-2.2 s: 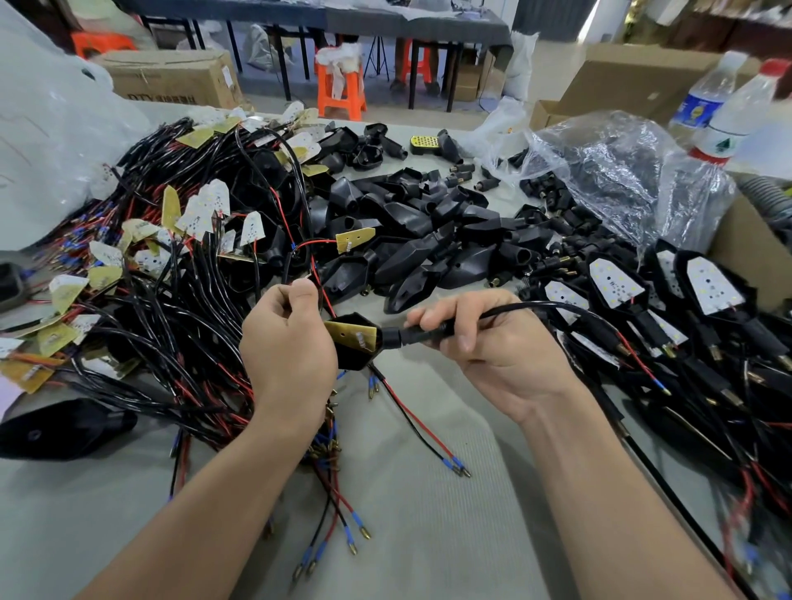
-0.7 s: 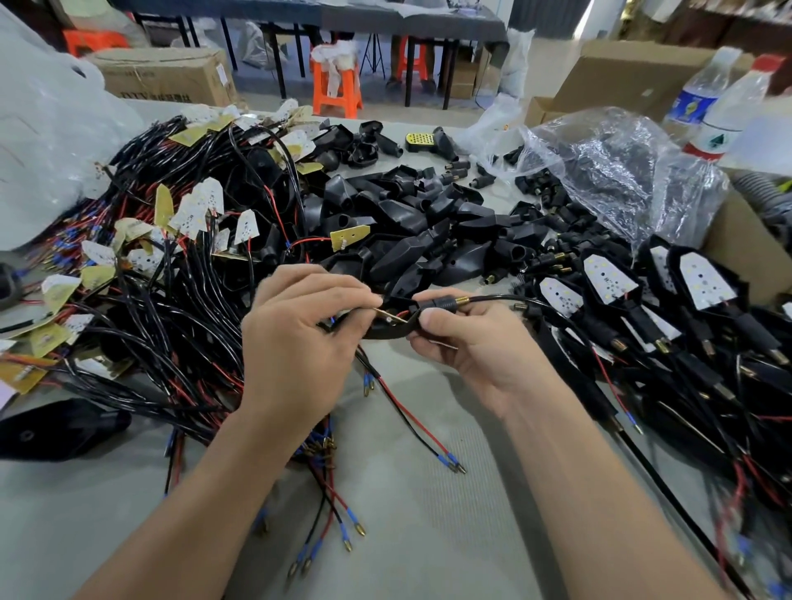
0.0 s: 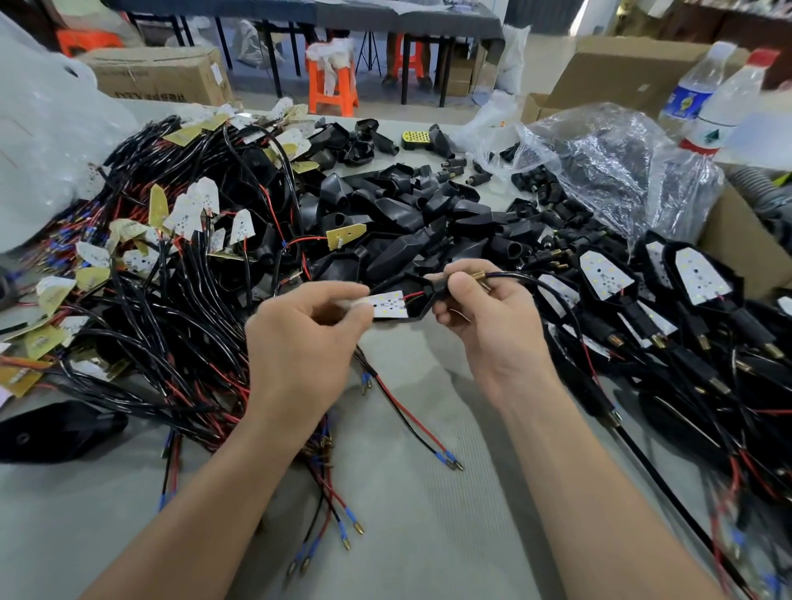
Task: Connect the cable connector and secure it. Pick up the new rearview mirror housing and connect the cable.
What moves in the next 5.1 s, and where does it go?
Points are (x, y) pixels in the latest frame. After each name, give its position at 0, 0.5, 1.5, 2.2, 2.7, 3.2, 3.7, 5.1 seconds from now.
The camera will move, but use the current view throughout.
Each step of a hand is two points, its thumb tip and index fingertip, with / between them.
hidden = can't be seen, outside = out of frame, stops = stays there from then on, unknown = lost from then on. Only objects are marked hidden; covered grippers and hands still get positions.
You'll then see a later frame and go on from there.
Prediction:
black mirror housing with fitted LED board, stem and cable: (398, 302) (389, 309) (415, 317) (368, 297) (347, 293) (337, 298) (474, 159) hidden
black plastic mirror housing shell: (404, 281) (404, 281) (404, 281) (404, 281) (404, 281) (404, 281) (404, 281) (389, 293)
left hand: (368, 301)/(372, 283) (373, 311)/(386, 296) (403, 317)/(424, 333) (338, 296)/(359, 309) (309, 264)/(345, 273) (304, 275)/(333, 275) (350, 301)/(354, 268) (371, 348)/(361, 271)
right hand: (448, 283)/(445, 276) (458, 263)/(435, 268) (531, 255)/(505, 269) (459, 285)/(440, 276) (393, 327)/(411, 334) (368, 331)/(390, 346) (535, 175)/(539, 157) (415, 305)/(408, 274)

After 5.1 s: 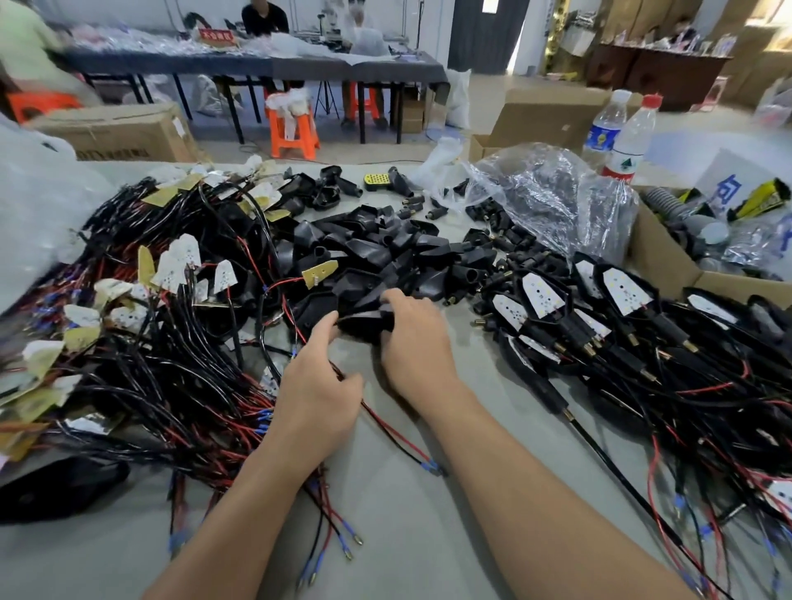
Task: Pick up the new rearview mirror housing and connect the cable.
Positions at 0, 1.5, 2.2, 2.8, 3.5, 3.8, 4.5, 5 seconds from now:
black plastic mirror housing shell: (365, 324) (276, 337) (263, 345) (282, 348) (265, 336) (249, 334) (348, 364) (356, 354)
black cable with white LED board: hidden (406, 249) (334, 341) (377, 337) (317, 377) (357, 394) (421, 305) (456, 321)
left hand: (353, 375)/(339, 307) (261, 307)/(284, 291) (264, 305)/(280, 315) (287, 311)/(299, 311) (254, 299)/(262, 299) (232, 290)/(247, 295) (366, 350)/(375, 321) (384, 355)/(378, 315)
right hand: (390, 332)/(381, 305) (437, 295)/(426, 305) (440, 351)/(428, 354) (449, 330)/(422, 290) (341, 439)/(374, 447) (411, 456)/(421, 466) (368, 367)/(369, 366) (365, 371)/(365, 394)

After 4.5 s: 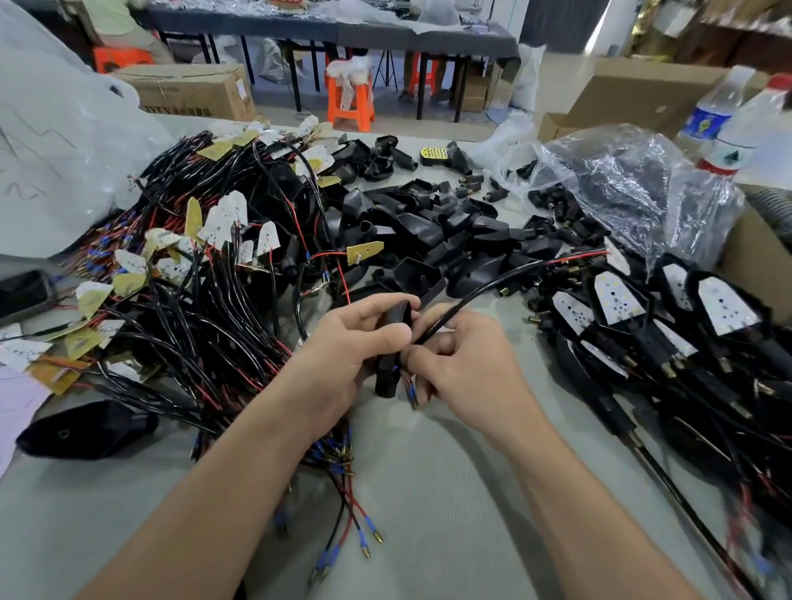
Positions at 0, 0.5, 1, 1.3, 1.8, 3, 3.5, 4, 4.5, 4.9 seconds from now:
black plastic mirror housing shell: (391, 349) (400, 340) (400, 339) (381, 306) (283, 272) (341, 296) (335, 319) (343, 316) (313, 299) (370, 342)
black cable with white LED board: (476, 293) (516, 316) (465, 271) (424, 273) (349, 372) (383, 349) (389, 345) (397, 297) (400, 284) (425, 232)
left hand: (409, 335)/(422, 304) (430, 344)/(428, 299) (416, 320)/(421, 286) (376, 283)/(390, 266) (255, 256)/(282, 252) (309, 255)/(348, 250) (308, 273)/(344, 255) (348, 304)/(369, 282) (307, 283)/(334, 262) (378, 331)/(392, 298)
right hand: (408, 354)/(410, 353) (405, 357)/(402, 384) (403, 348)/(418, 353) (410, 350)/(395, 341) (416, 423)/(410, 418) (388, 354)/(373, 364) (397, 342)/(392, 369) (405, 288)/(403, 307) (417, 278)/(398, 296) (432, 210)/(414, 195)

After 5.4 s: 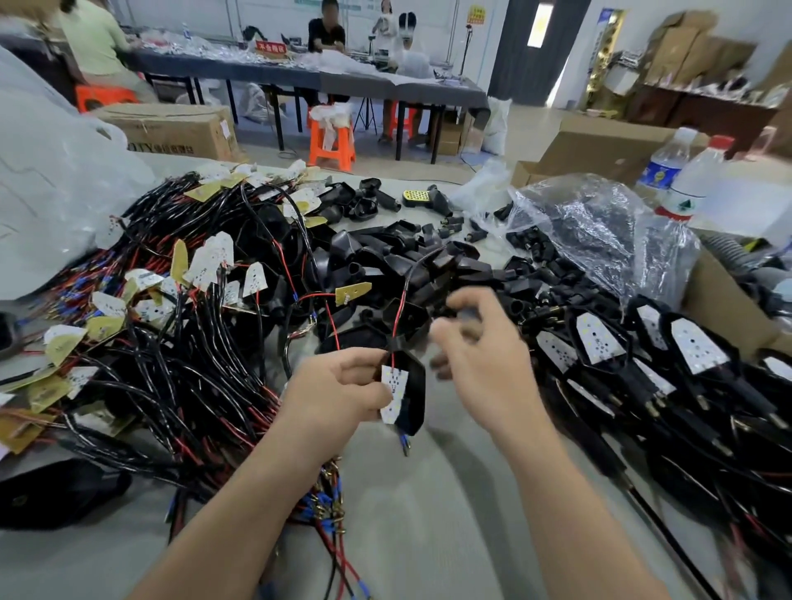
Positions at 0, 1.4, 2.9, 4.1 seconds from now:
black plastic mirror housing shell: (406, 392) (446, 483) (418, 476) (423, 443)
black cable with white LED board: (411, 275) (371, 353) (403, 346) (359, 328)
left hand: (383, 397)/(396, 358) (358, 326)/(381, 327) (398, 365)/(422, 371) (381, 341)/(393, 352)
right hand: (432, 327)/(438, 304) (462, 490)/(454, 492) (452, 319)/(414, 325) (396, 435)/(393, 393)

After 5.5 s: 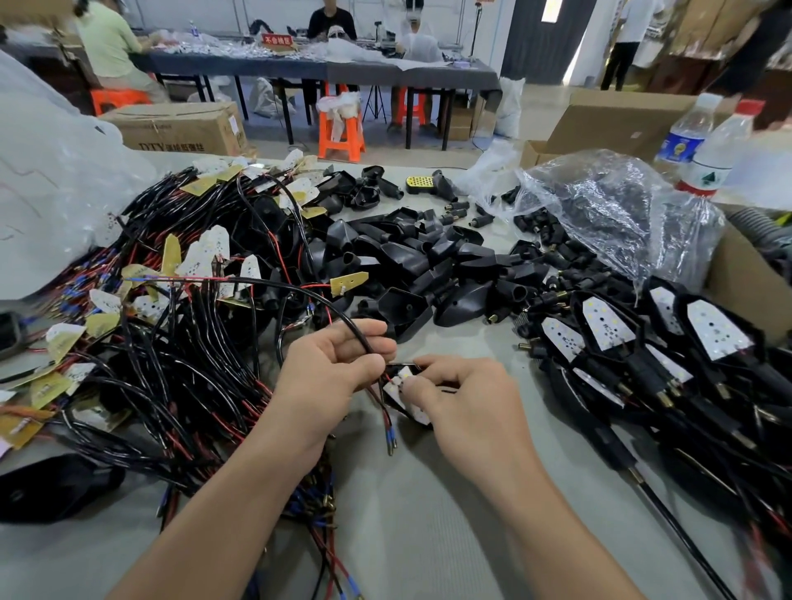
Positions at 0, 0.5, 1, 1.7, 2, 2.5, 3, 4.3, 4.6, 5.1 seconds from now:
black plastic mirror housing shell: (408, 396) (401, 439) (368, 520) (377, 534) outside outside outside hidden hidden hidden
black cable with white LED board: (346, 322) (357, 325) (399, 334) (460, 380) (424, 463) (410, 503) (407, 511) (381, 496) (381, 486) (374, 490)
black cylindrical connector stem: hidden hidden hidden hidden hidden hidden (454, 312) (443, 352) (431, 363) (435, 360)
left hand: (378, 367)/(384, 330) (382, 367)/(401, 337) (403, 369)/(423, 374) (445, 395)/(459, 420) (387, 338)/(410, 333) (398, 356)/(395, 352) (392, 348)/(392, 364) (411, 369)/(403, 347) (407, 374)/(417, 383) (416, 373)/(418, 378)
right hand: (406, 387)/(403, 396) (389, 415)/(396, 370) (423, 347)/(407, 356) (442, 273)/(436, 271) (394, 356)/(386, 377) (497, 329)/(491, 316) (470, 306)/(457, 307) (445, 344)/(451, 331) (431, 349)/(444, 344) (448, 330)/(420, 344)

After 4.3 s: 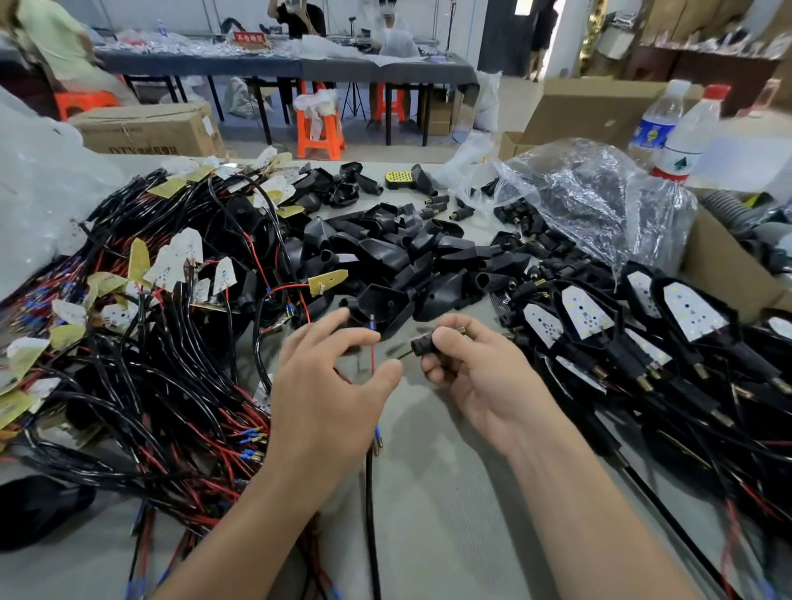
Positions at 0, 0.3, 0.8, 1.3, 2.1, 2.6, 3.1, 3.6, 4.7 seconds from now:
black cable with white LED board: (369, 495) (369, 485) (361, 490) (383, 481) (426, 492) (423, 485) (435, 492) (414, 483) (370, 499)
black cylindrical connector stem: (427, 345) (415, 357) (419, 353) (426, 357) (422, 352) (431, 350) (423, 355) (418, 347) (404, 360)
left hand: (394, 365)/(386, 342) (392, 369)/(401, 377) (400, 368)/(402, 373) (343, 330)/(365, 331) (384, 379)/(392, 396) (386, 361)/(392, 365) (386, 368)/(389, 331) (386, 372)/(400, 381) (401, 380)/(412, 324)
right hand: (428, 337)/(434, 324) (414, 343)/(427, 337) (431, 323)/(403, 338) (438, 329)/(413, 343) (436, 323)/(415, 334) (445, 322)/(424, 330) (433, 324)/(415, 329) (427, 325)/(418, 329) (415, 330)/(391, 341)

